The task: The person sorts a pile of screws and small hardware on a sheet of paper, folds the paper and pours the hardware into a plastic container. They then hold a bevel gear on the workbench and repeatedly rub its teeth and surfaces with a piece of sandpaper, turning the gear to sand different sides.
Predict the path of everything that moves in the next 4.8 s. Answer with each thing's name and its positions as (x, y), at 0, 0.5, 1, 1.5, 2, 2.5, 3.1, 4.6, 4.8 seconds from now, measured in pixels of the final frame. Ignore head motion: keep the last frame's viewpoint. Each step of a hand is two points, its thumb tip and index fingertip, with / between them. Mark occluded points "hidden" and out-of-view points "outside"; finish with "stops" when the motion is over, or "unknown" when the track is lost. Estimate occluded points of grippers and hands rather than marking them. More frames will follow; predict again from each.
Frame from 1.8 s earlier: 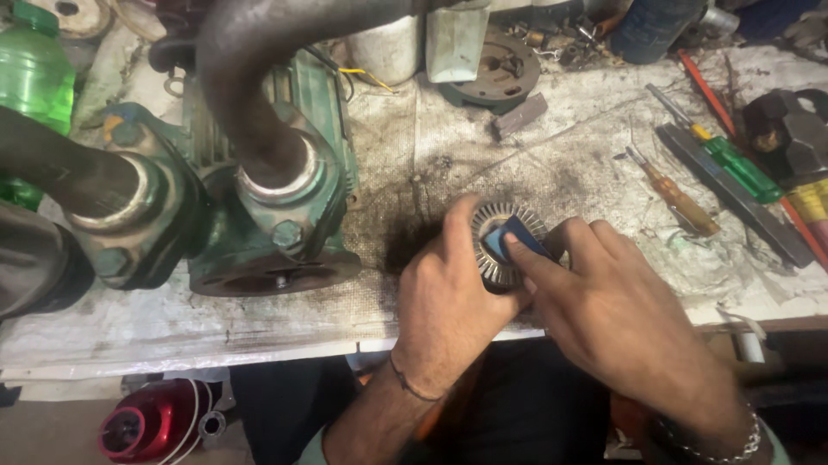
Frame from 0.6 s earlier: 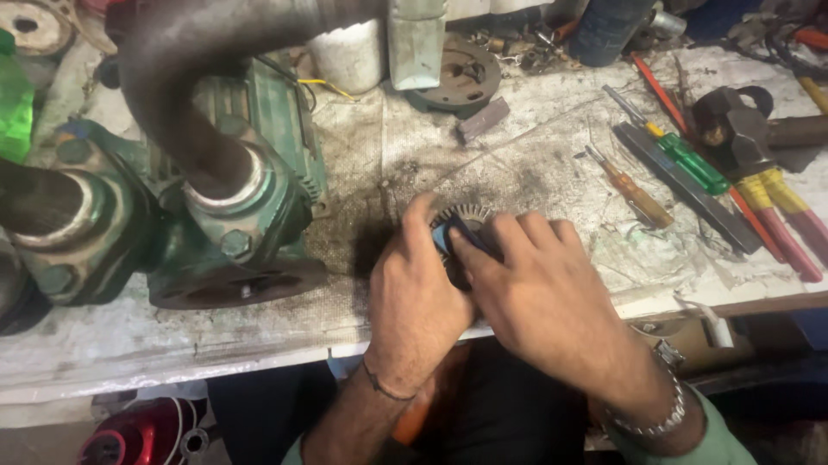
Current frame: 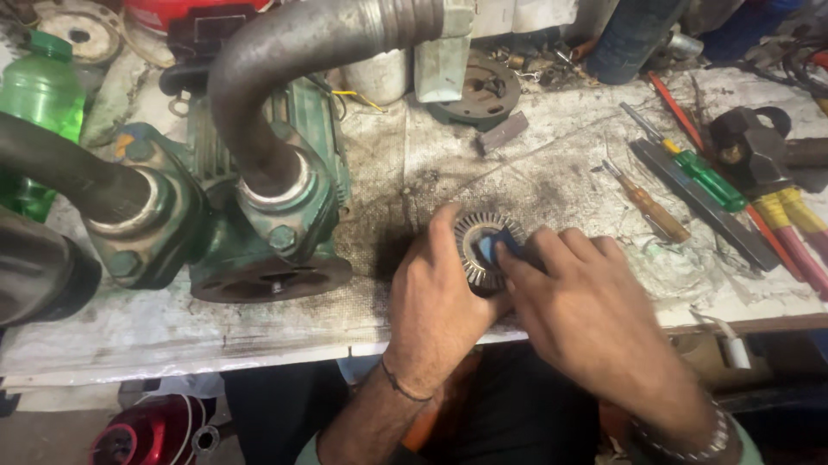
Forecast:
blue piece of sandpaper: (498, 247) (508, 224) (487, 248) (492, 235) (508, 246) (495, 248) (490, 236) (498, 232) (498, 230)
left hand: (515, 280)/(455, 201) (519, 285)/(450, 207) (513, 289)/(447, 206) (500, 300)/(413, 176) (499, 299)/(421, 179) (500, 296)/(426, 180) (502, 295)/(432, 184) (504, 295)/(444, 188) (504, 295)/(447, 188)
right hand: (516, 289)/(497, 241) (531, 271)/(514, 228) (512, 295)/(488, 243) (510, 287)/(496, 233) (527, 302)/(504, 250) (522, 300)/(485, 239) (522, 294)/(487, 232) (535, 295)/(505, 240) (533, 295)/(507, 242)

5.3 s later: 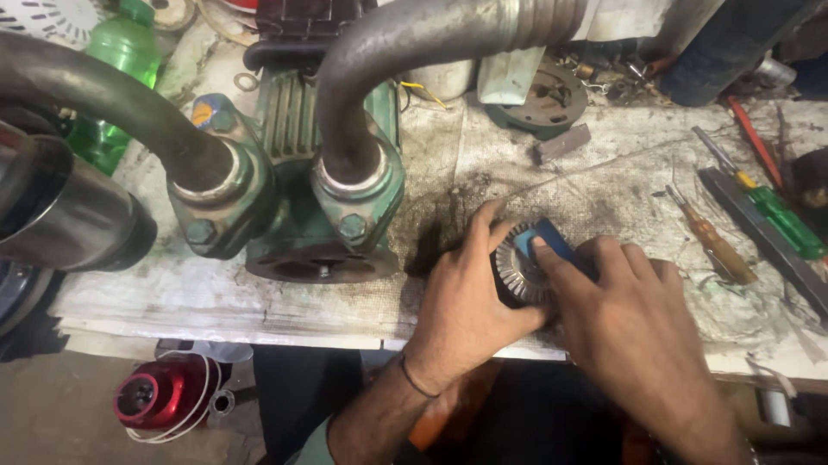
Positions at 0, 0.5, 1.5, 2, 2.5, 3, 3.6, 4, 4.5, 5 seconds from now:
blue piece of sandpaper: (542, 242) (546, 244) (543, 251) (542, 250) (542, 239) (528, 235) (527, 227) (519, 252) (522, 252) (517, 245)
right hand: (571, 312)/(550, 252) (576, 312)/(555, 254) (569, 307)/(536, 244) (563, 310)/(544, 248) (565, 299)/(547, 243) (549, 291)/(532, 239) (560, 294)/(544, 238) (557, 306)/(535, 250) (561, 309)/(534, 251) (558, 304)/(529, 243)

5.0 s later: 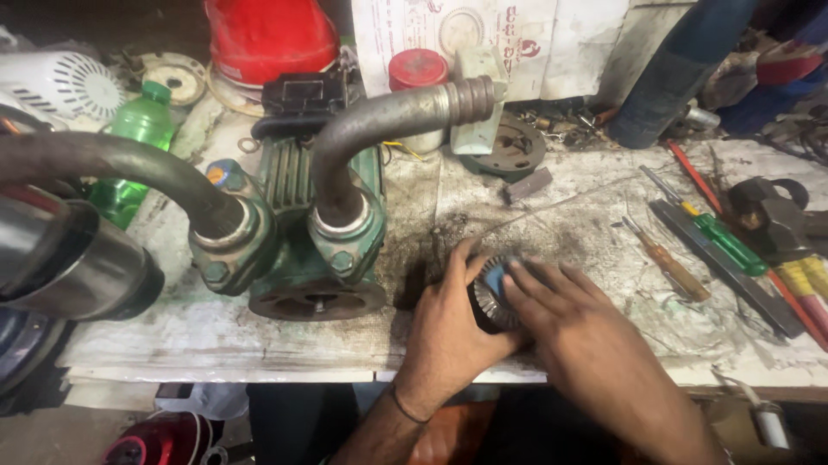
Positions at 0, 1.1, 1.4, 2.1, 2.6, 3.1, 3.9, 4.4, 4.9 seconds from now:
blue piece of sandpaper: (498, 278) (530, 270) (548, 287) (535, 263) (538, 267) (536, 260) (569, 268) (537, 279) (549, 283)
left hand: (529, 329)/(473, 233) (528, 333)/(478, 231) (533, 332)/(487, 230) (529, 331)/(487, 244) (529, 333)/(491, 251) (529, 331)/(491, 254) (534, 336)/(487, 253) (525, 328)/(489, 251) (532, 324)/(495, 250)
right hand: (541, 332)/(508, 275) (544, 328)/(529, 269) (551, 333)/(540, 281) (546, 312)/(542, 275) (549, 310)/(540, 270) (548, 298)/(540, 264) (586, 315)/(572, 275) (546, 335)/(535, 278) (551, 326)/(546, 288)

